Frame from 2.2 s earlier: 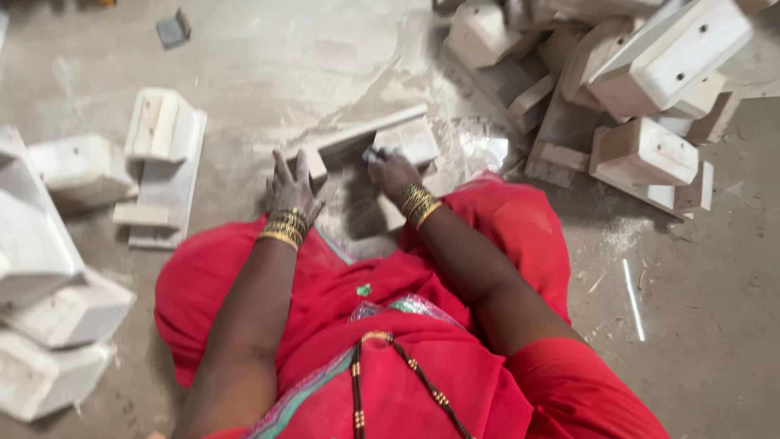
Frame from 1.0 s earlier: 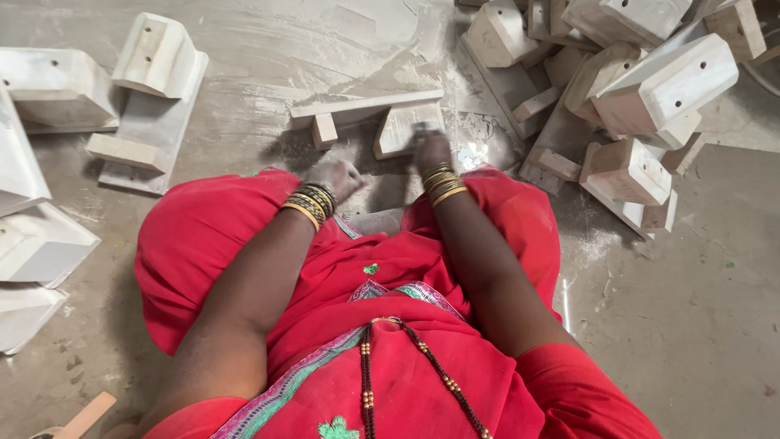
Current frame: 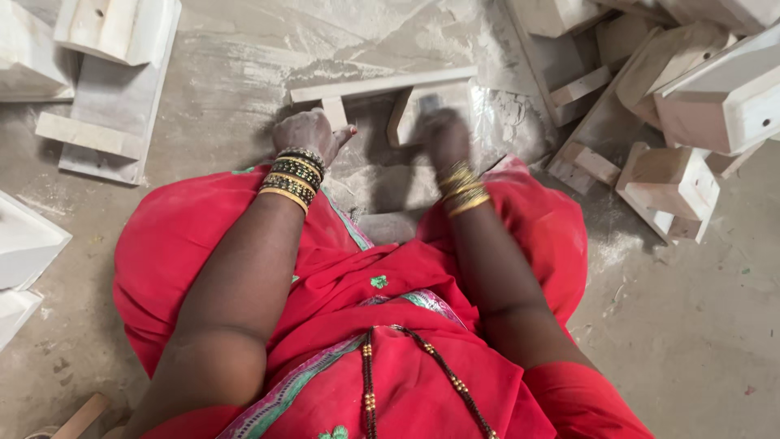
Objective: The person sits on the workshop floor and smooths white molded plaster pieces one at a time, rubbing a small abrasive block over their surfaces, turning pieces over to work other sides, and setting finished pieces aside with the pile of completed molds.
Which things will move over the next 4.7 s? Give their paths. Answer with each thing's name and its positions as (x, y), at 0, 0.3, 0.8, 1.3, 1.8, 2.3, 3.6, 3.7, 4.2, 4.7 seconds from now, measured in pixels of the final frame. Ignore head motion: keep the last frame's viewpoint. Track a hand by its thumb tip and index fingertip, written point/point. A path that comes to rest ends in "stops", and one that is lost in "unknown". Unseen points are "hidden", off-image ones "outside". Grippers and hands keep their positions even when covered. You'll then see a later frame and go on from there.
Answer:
white molded piece with two-holed block on a flat base: (390, 102) (396, 101) (395, 100) (395, 102) (395, 102) (391, 99) (395, 115) (394, 114) (393, 115) (397, 123)
small dark gray abrasive block: (430, 105) (405, 119) (465, 98) (446, 104) (406, 122) (470, 101) (468, 92) (432, 101) (360, 135) (359, 133)
left hand: (357, 129)/(319, 136) (362, 125)/(321, 135) (360, 122)/(322, 133) (362, 126)/(324, 134) (363, 136)/(315, 131) (351, 127)/(314, 119) (335, 145)/(315, 84) (332, 142)/(317, 83) (343, 141)/(320, 89) (340, 141)/(320, 93)
right hand: (428, 120)/(428, 121) (430, 117)/(421, 113) (449, 116)/(447, 116) (442, 123)/(437, 123) (431, 116)/(430, 120) (462, 107)/(476, 89) (463, 105)/(458, 94) (437, 121)/(430, 102) (363, 141)/(353, 123) (360, 145)/(353, 126)

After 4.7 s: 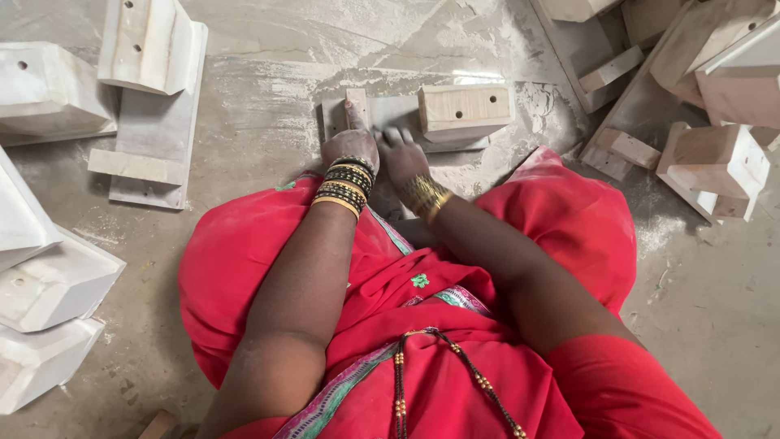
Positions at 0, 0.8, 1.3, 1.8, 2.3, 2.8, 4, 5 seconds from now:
small dark gray abrasive block: (380, 135) (379, 116) (405, 131) (407, 115) (421, 145) (428, 156) (462, 132) (503, 87)
right hand: (381, 147)/(373, 129) (378, 133)/(370, 112) (392, 149)/(401, 127) (384, 137)/(396, 119) (409, 165)/(414, 148) (432, 173)/(424, 157) (444, 155)/(445, 149) (505, 108)/(497, 96)

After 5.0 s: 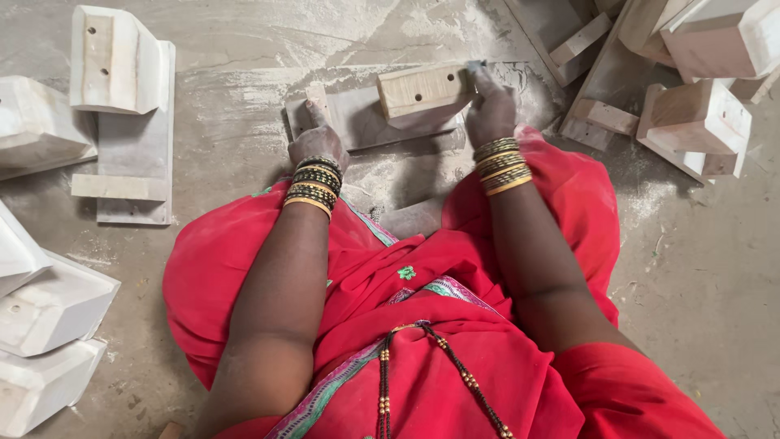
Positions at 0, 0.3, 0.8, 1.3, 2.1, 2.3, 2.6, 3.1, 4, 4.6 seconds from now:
small dark gray abrasive block: (477, 72) (395, 93) (447, 72) (459, 71) (419, 82) (460, 67) (403, 86) (389, 96) (405, 90) (378, 104)
left hand: (339, 150)/(300, 102) (337, 151)/(298, 103) (343, 142)/(295, 107) (347, 145)/(297, 110) (345, 149)/(295, 113) (348, 153)/(296, 106) (351, 160)/(294, 109) (357, 166)/(298, 110) (358, 167)/(299, 110) (355, 167)/(320, 94)
right hand: (480, 93)/(471, 81) (418, 109)/(408, 97) (435, 94)/(439, 76) (446, 92)/(441, 90) (423, 99)/(418, 95) (450, 84)/(448, 75) (412, 101)/(400, 85) (402, 105)/(390, 93) (415, 106)/(404, 94) (394, 117)/(377, 98)

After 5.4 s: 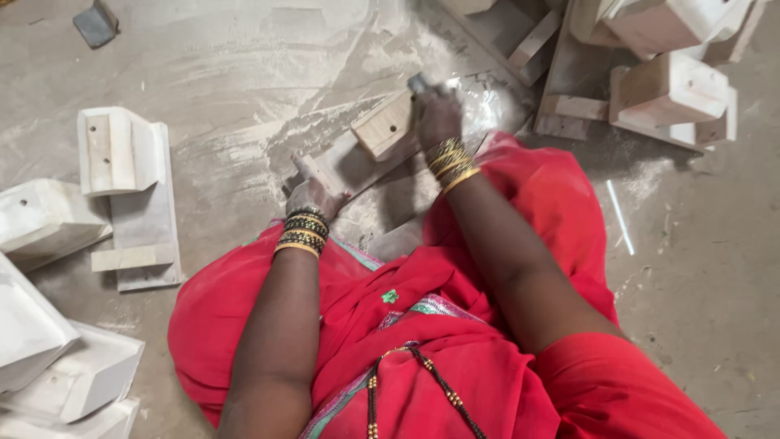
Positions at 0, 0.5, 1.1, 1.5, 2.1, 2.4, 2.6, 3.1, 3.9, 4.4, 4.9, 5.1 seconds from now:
white molded piece with two-holed block on a flat base: (364, 146) (362, 133) (354, 132) (354, 132) (354, 132) (362, 131) (365, 134) (368, 141) (212, 148) (20, 228) (72, 230) (72, 230)
small dark gray abrasive block: (419, 85) (410, 82) (414, 74) (423, 77) (439, 79) (437, 79) (395, 100) (405, 101) (433, 85) (424, 89) (437, 76) (540, 47)
left hand: (347, 194)/(284, 153) (341, 177)/(281, 141) (358, 215)/(339, 214) (377, 214)/(368, 213) (360, 186)/(356, 185) (324, 151)/(257, 152) (333, 155)/(277, 146) (337, 167)/(297, 170) (178, 160)/(140, 159) (112, 247)/(97, 261) (90, 231)/(61, 235) (135, 176)/(120, 170)
right hand: (415, 101)/(412, 105) (409, 93)/(412, 87) (407, 72)/(414, 68) (415, 73)/(418, 68) (430, 73)/(429, 70) (431, 79)/(433, 71) (404, 125)/(390, 106) (419, 116)/(404, 100) (431, 79)/(428, 73) (421, 83)/(418, 78) (454, 76)/(449, 55) (527, 31)/(536, 28)

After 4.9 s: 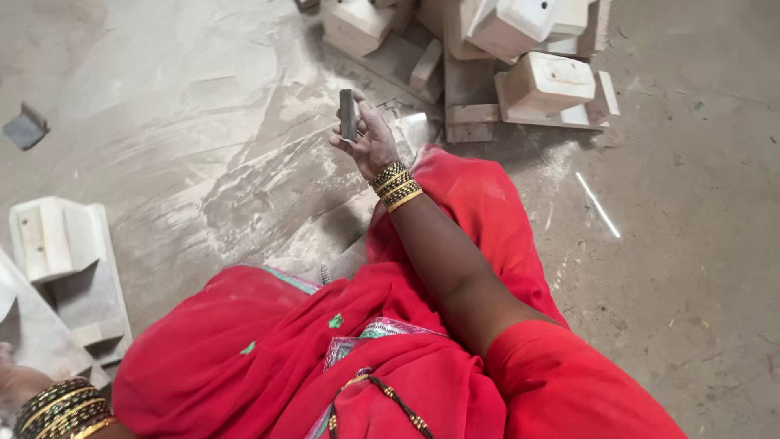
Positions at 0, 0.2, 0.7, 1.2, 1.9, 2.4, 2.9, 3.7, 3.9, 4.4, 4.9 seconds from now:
white molded piece with two-holed block on a flat base: (555, 95) (555, 95) (559, 103) (560, 99) (644, 60) (357, 68) (302, 169) (307, 180) (310, 183) (311, 180) (312, 176)
small dark gray abrasive block: (347, 115) (428, 72) hidden hidden (604, 116) (411, 97) (347, 182) (357, 160) (333, 172) (313, 196) (319, 178)
left hand: (27, 331)/outside (64, 266)/(51, 263) (218, 227)/(213, 226) (235, 210)/(226, 210) (236, 203)/(234, 201) (261, 195)/(266, 184) (297, 212)/(281, 193) (308, 237)/(266, 192) (315, 238)/(268, 186) (311, 245)/(263, 199) (315, 244)/(268, 195)
right hand: (361, 112)/(355, 95) (412, 62)/(421, 58) (538, 104)/(530, 112) (555, 111)/(543, 114) (596, 95)/(593, 98) (396, 105)/(399, 113) (335, 189)/(334, 195) (340, 163)/(354, 149) (334, 172)/(340, 153) (323, 193)/(321, 187) (323, 190)/(326, 173)

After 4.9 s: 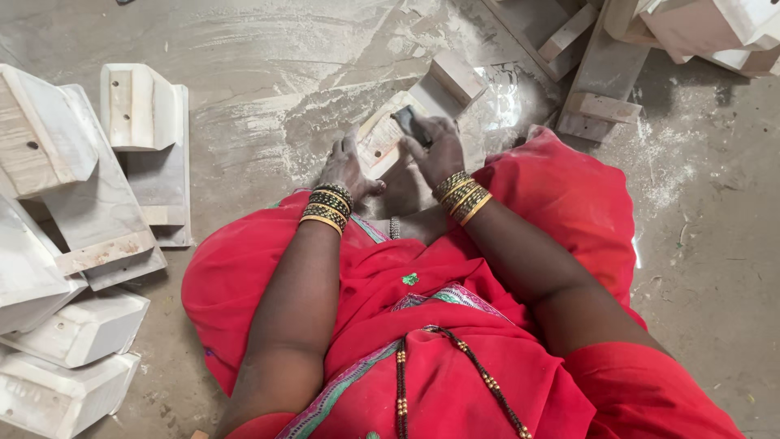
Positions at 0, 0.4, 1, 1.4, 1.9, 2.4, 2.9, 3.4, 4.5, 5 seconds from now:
white molded piece with two-holed block on a flat base: (405, 119) (406, 122) (406, 120) (406, 120) (408, 118) (415, 122) (418, 117) stops
small dark gray abrasive block: (408, 123) (400, 126) (424, 109) (409, 116) (428, 96) (417, 89) (374, 123) (388, 114) (400, 133) (391, 152)
left hand: (381, 190)/(349, 126) (379, 189)/(350, 125) (378, 192)/(349, 127) (382, 186)/(345, 128) (391, 184)/(347, 134) (404, 181)/(349, 139) (408, 173)/(363, 141) (400, 175)/(363, 149) (408, 168)/(353, 142) (404, 176)/(349, 142)
right hand: (408, 137)/(416, 120) (408, 142)/(411, 138) (431, 130)/(428, 136) (414, 139)/(407, 137) (421, 122)/(419, 127) (407, 118)/(410, 114) (395, 131)/(404, 126) (401, 133)/(411, 112) (416, 138)/(414, 140) (414, 154)/(411, 156)

